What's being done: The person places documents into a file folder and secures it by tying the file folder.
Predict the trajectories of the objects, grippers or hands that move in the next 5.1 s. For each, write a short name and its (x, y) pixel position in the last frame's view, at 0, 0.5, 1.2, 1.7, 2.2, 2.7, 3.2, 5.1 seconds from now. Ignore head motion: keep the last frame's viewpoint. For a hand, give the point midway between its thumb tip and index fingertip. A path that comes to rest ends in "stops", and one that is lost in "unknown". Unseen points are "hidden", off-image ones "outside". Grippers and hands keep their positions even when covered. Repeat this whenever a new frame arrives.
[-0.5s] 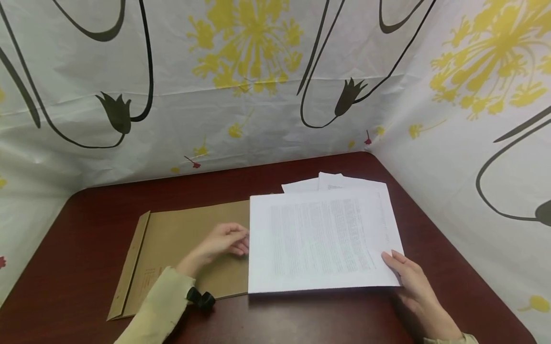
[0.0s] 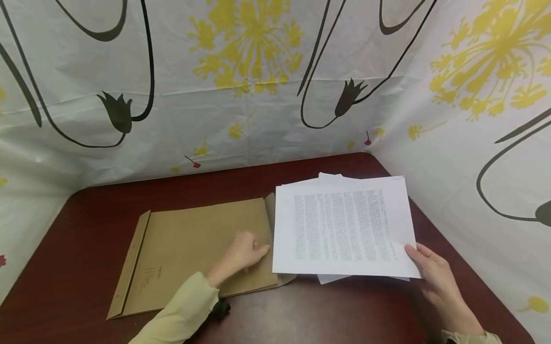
white printed document: (334, 232) (346, 223) (324, 227) (303, 231) (290, 233) (284, 234) (280, 233) hidden

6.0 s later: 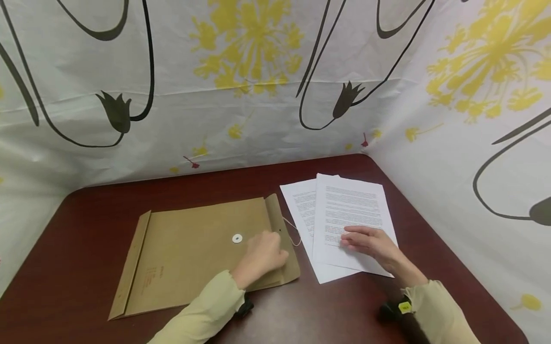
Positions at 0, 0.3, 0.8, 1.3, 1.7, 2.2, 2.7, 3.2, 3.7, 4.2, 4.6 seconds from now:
white printed document: (353, 221) (353, 221) (354, 223) (354, 222) (355, 226) (353, 228) (348, 220) (324, 218) (302, 220) (292, 231) (284, 239)
left hand: (282, 253) (307, 239) (322, 228) (323, 228) (320, 230) (320, 232) (315, 229) (290, 236) (267, 234) (256, 232) (246, 229)
right hand: (352, 233) (375, 229) (399, 231) (404, 227) (403, 230) (394, 233) (391, 221) (367, 215) (346, 222) (339, 226) (343, 223)

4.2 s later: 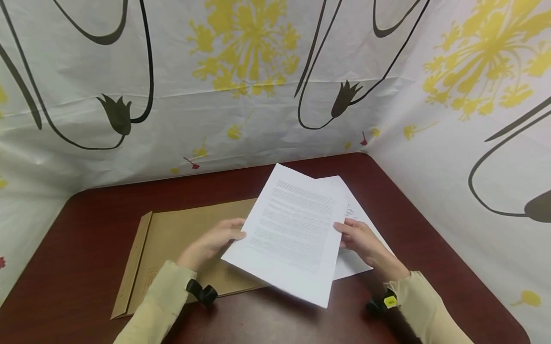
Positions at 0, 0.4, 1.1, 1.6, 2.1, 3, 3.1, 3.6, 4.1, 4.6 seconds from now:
white printed document: (291, 229) (283, 238) (293, 209) (283, 213) (284, 217) (281, 228) (280, 222) (281, 214) (276, 223) (273, 223)
left hand: (255, 231) (246, 228) (243, 222) (239, 225) (233, 225) (227, 212) (226, 205) (249, 219) (248, 223) (244, 221)
right hand: (338, 224) (342, 222) (349, 220) (338, 233) (350, 224) (343, 235) (344, 234) (339, 241) (317, 262) (319, 261)

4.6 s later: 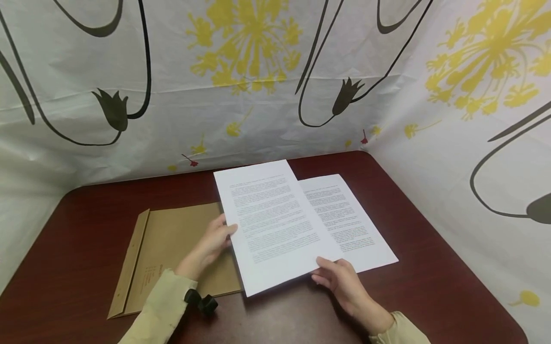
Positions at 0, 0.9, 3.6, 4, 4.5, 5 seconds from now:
brown paper file envelope: (188, 248) (188, 248) (210, 252) stops
white printed document: (274, 222) (273, 238) (336, 226) (328, 224) (321, 218) (307, 223)
left hand: (244, 220) (244, 222) (271, 249) stops
right hand: (320, 260) (322, 268) (399, 231) (391, 225) (377, 219) (361, 223)

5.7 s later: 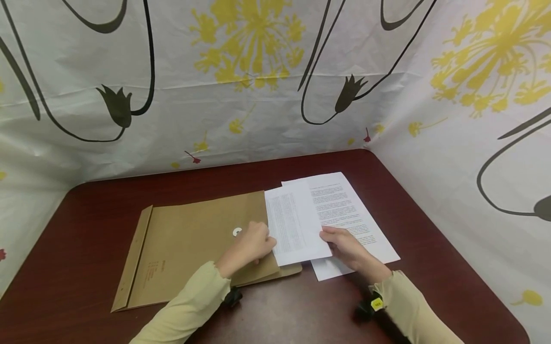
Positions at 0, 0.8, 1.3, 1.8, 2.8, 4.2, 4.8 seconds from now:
brown paper file envelope: (206, 246) (202, 243) (197, 239) (197, 237) (201, 239) stops
white printed document: (291, 225) (279, 227) (273, 226) hidden hidden hidden hidden
left hand: (269, 244) (269, 242) (270, 241) (272, 243) (270, 240) (318, 253) (323, 244)
right hand: (323, 231) (291, 241) (279, 242) (268, 248) (276, 237) (376, 219) (376, 224)

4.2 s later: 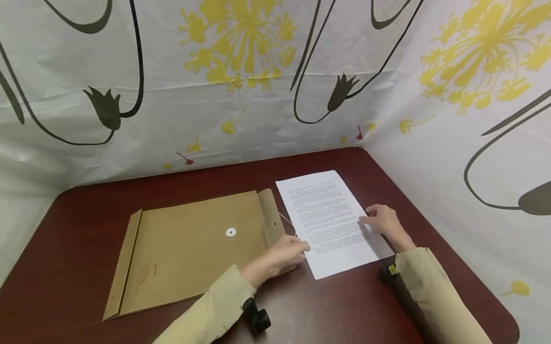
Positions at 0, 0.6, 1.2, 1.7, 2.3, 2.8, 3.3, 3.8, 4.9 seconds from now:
white printed document: (331, 221) (330, 222) (336, 221) (351, 215) (342, 215) (304, 216) (285, 217) (278, 228) (272, 259)
left hand: (314, 252) (318, 242) (319, 242) (322, 248) (305, 239) (268, 239) (248, 238) (237, 231) (237, 239)
right hand: (371, 216) (370, 221) (372, 218) (390, 216) (380, 220) (345, 219) (325, 224) (318, 242) (339, 234)

